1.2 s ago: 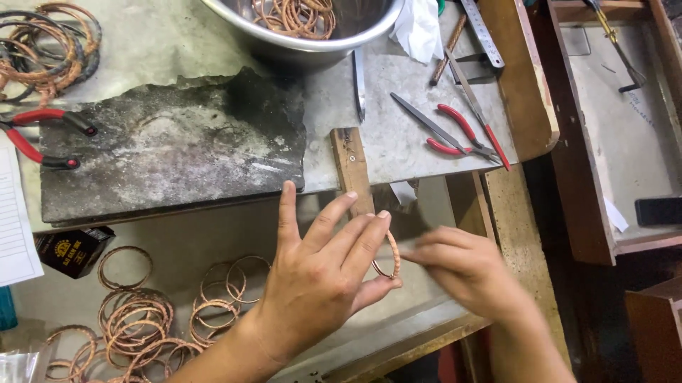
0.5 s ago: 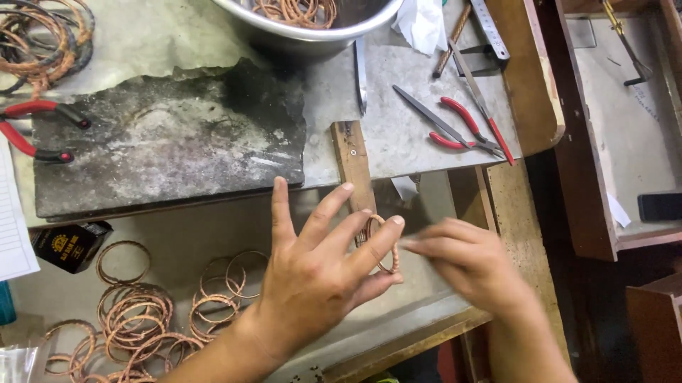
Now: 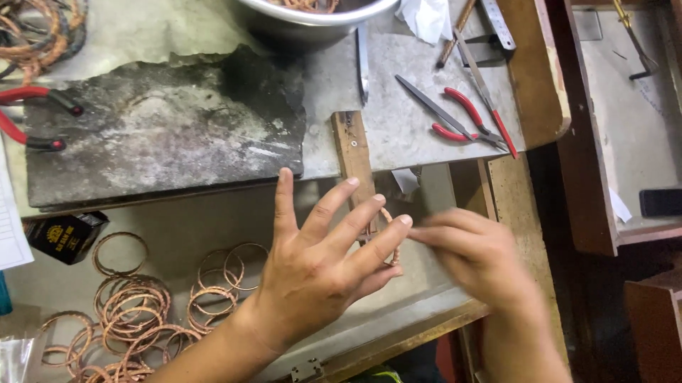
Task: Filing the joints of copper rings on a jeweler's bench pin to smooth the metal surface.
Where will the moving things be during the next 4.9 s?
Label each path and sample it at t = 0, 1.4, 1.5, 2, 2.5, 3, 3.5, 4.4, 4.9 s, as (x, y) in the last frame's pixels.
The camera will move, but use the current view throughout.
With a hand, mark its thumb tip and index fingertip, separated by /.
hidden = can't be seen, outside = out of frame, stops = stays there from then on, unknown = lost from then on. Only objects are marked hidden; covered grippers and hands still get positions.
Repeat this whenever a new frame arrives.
thin needle file: (411, 234) (409, 234) (398, 235) (419, 242) (405, 232) (409, 236) (403, 233) (418, 249) (399, 236)
left hand: (404, 260)/(403, 224) (393, 257)/(400, 215) (394, 257)/(401, 217) (394, 260)/(400, 213) (394, 259)/(404, 213) (400, 265)/(403, 212) (401, 267)/(398, 208) (406, 274)/(392, 210) (407, 270)/(409, 225)
right hand: (430, 238)/(412, 233) (433, 240)/(415, 234) (398, 231)/(392, 235) (441, 253)/(425, 241) (409, 235)/(401, 230) (423, 251)/(410, 236) (414, 242)/(400, 233) (436, 261)/(422, 248) (400, 234)/(410, 246)

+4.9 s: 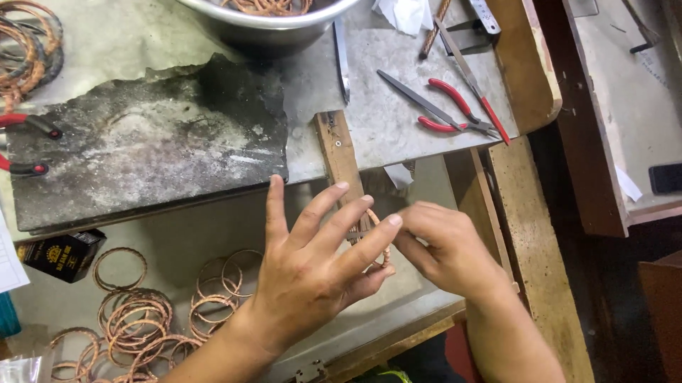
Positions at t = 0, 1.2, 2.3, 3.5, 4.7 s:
thin needle file: (392, 233) (414, 243) (410, 240) (398, 243) (391, 233)
left hand: (397, 268)/(395, 223) (397, 263)/(383, 211) (397, 267)/(373, 207) (390, 265)/(369, 210) (401, 266)/(378, 210)
right hand: (393, 231)/(404, 243) (429, 246)/(421, 242) (425, 246)/(412, 238) (409, 250)/(400, 244) (400, 234)/(388, 228)

